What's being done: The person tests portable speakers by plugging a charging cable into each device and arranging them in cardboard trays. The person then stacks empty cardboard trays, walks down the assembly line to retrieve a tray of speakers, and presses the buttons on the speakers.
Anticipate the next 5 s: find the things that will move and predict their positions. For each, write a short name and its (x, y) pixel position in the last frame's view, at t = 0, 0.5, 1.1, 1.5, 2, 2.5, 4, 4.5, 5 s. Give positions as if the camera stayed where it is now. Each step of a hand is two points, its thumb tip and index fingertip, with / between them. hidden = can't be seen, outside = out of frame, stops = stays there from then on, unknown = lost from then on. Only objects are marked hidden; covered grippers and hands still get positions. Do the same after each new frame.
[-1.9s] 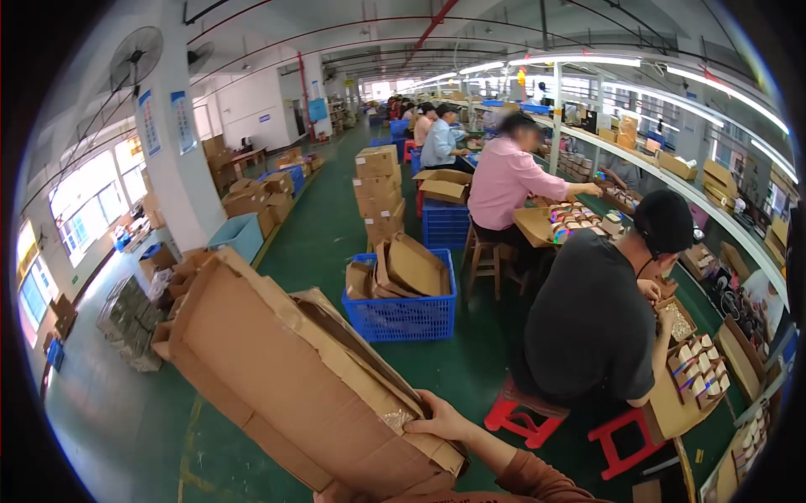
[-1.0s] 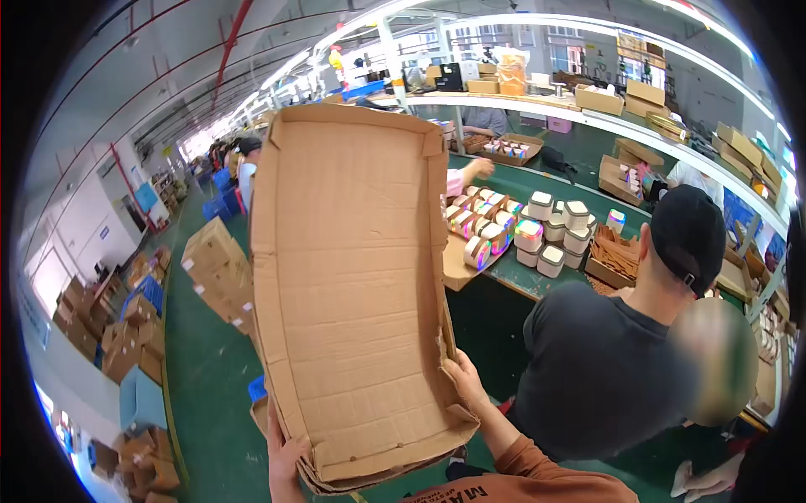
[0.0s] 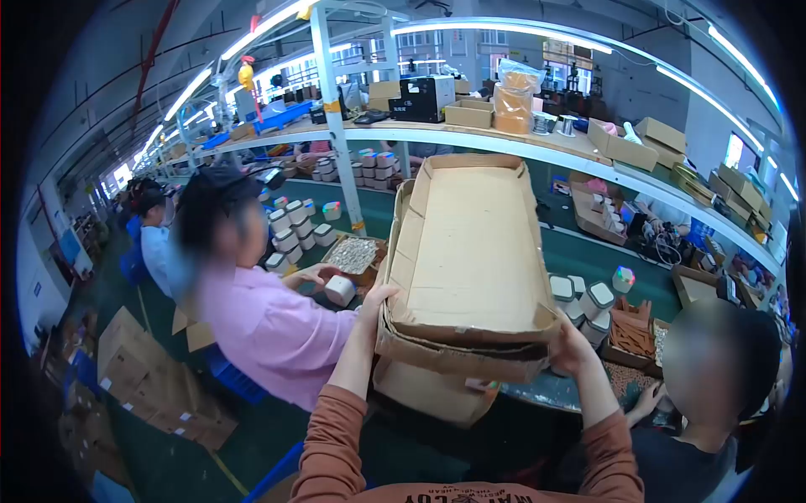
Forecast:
stack of empty cardboard trays: (466, 264) (465, 203) (472, 185) (476, 173) stops
shallow empty cardboard tray: outside outside outside outside outside outside (372, 331) (458, 293) (449, 284)
left hand: (393, 287)/(401, 276) (418, 215)/(418, 216) (450, 193)/(444, 206) (441, 226)/(442, 226) (421, 362)/(422, 361) outside (276, 438)/(272, 424) (426, 363)/(410, 349) (398, 334)/(389, 322)
right hand: (555, 307)/(529, 312) (520, 210)/(508, 220) (499, 185)/(498, 195) (480, 199)/(481, 208) (458, 200)/(458, 202) (393, 451)/(388, 449) (518, 357)/(479, 348) (516, 301)/(524, 291) (495, 274)/(495, 274)

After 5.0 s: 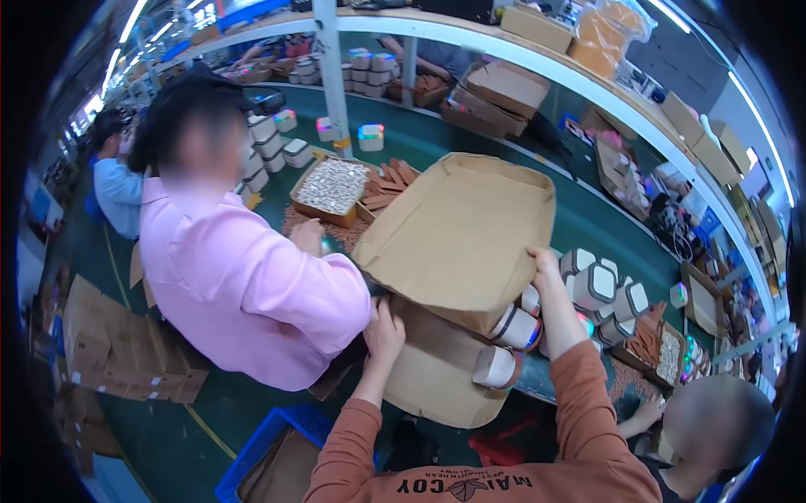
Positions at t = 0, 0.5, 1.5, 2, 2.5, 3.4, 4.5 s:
shallow empty cardboard tray: (460, 236) (448, 232) (436, 234) (435, 238) (445, 227) stops
cardboard tray of speakers: (456, 352) (456, 352) (452, 343) (446, 374) (454, 414) outside outside
white speaker with brown strap: hidden hidden (515, 293) (490, 322) (496, 366) outside outside
left hand: (397, 314)/(385, 297) (392, 279)/(398, 273) (392, 277)/(394, 272) (395, 316)/(393, 305) (409, 369)/(411, 357) outside outside
right hand: (527, 243)/(524, 240) (529, 365)/(529, 362) (519, 334)/(529, 332) (525, 370)/(529, 369) (530, 408)/(534, 404) outside outside

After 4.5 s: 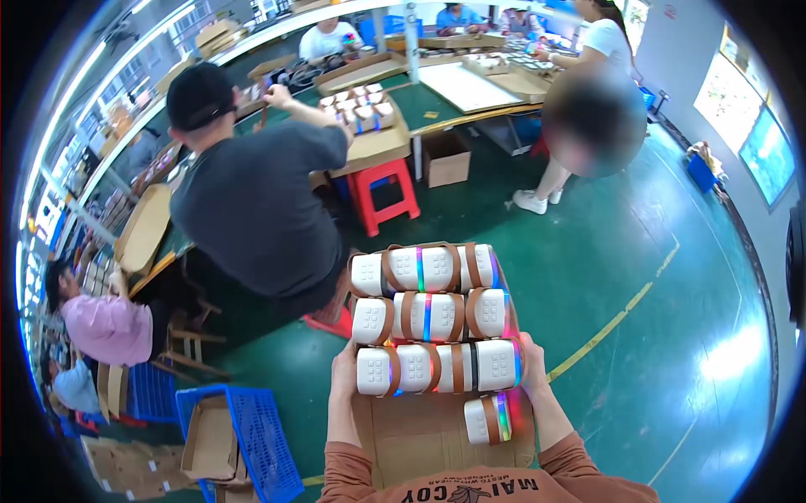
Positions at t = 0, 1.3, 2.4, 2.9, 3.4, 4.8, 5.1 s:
cardboard tray of speakers: (438, 371) (495, 108) (459, 88) stops
white speaker with brown strap: (445, 317) (494, 89) (454, 72) stops
left hand: (360, 351)/(361, 337) (456, 95)/(451, 93) (427, 83)/(423, 83) (429, 83)/(424, 85) (431, 58)/(429, 56) (430, 61)/(426, 62) (429, 61)/(426, 62)
right hand: (508, 346)/(510, 346) (526, 100)/(527, 100) (484, 70)/(485, 77) (452, 53)/(450, 53) (452, 57)/(451, 58) (459, 63)/(450, 58) (459, 63)/(451, 58)

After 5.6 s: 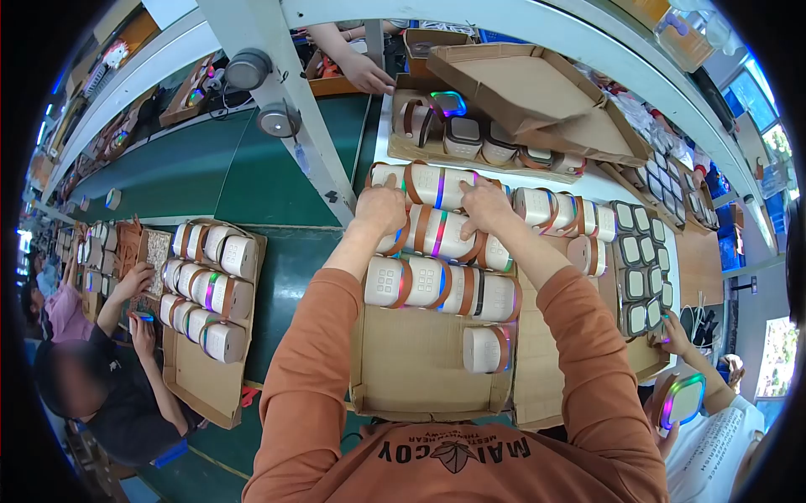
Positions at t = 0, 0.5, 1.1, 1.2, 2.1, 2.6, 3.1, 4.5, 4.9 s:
left hand: (395, 206)/(392, 200) (394, 214)/(391, 208) (395, 216)/(392, 208) (402, 214)/(402, 203) (454, 259)/(456, 252) (464, 262)/(459, 260) (460, 265)/(457, 261) (460, 266)/(458, 262) (468, 267)/(468, 255)
right hand: (469, 239)/(470, 202) (489, 255)/(492, 252) (481, 325)/(479, 317) (480, 328)/(478, 319) (473, 327)/(475, 323) (479, 323)/(477, 320) (473, 323)/(475, 321) stops

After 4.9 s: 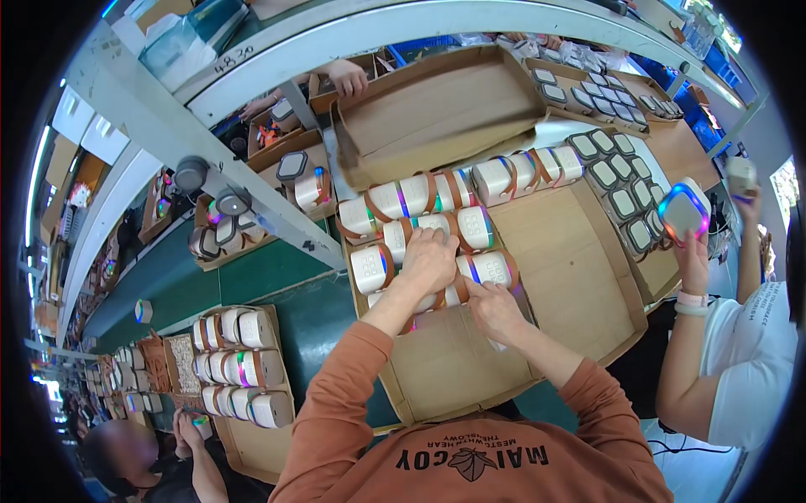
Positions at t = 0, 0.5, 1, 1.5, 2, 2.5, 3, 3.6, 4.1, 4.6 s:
white speaker with brown strap: (436, 231) (438, 234) (455, 324) (494, 378) (496, 467) outside outside outside (459, 379) (477, 339)
left hand: (451, 257)/(446, 246) (441, 244)/(433, 227) (439, 332)/(422, 289) (489, 403)/(462, 342) (500, 500)/(473, 472) outside outside outside (446, 369)/(433, 345) (458, 328)/(446, 319)
right hand: (476, 311)/(478, 309) (475, 298)/(478, 283) (478, 342)/(479, 283) (513, 418)/(523, 324) (494, 502)/(536, 448) outside unknown

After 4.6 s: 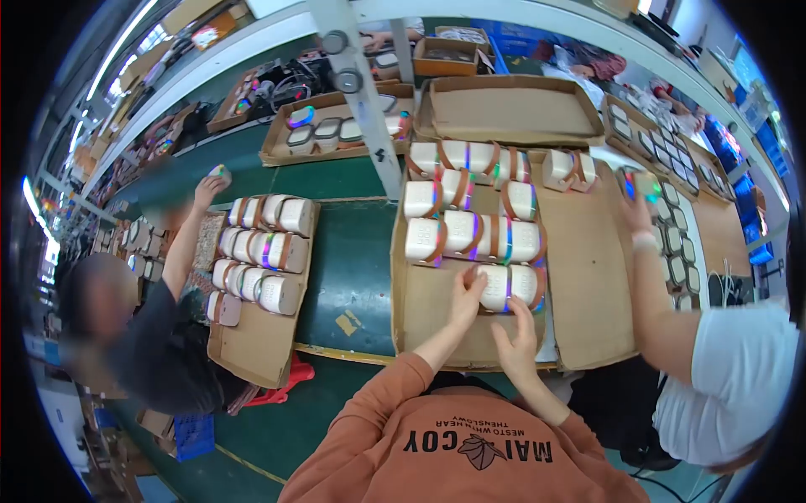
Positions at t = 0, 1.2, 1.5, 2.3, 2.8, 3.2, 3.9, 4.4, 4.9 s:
left hand: (480, 275)/(471, 268) outside outside (122, 304)/(115, 304) (248, 244)/(246, 241) (270, 228)/(270, 223) (268, 225)/(270, 222) (276, 224)/(276, 224) (280, 219)/(272, 208)
right hand: (497, 327)/(512, 304) (445, 395)/(448, 382) (445, 407)/(446, 395) (286, 246)/(283, 243) (292, 235)/(293, 230) (294, 238)/(296, 234) (280, 235)/(288, 226) (287, 235)/(293, 227) (243, 222)/(248, 222)

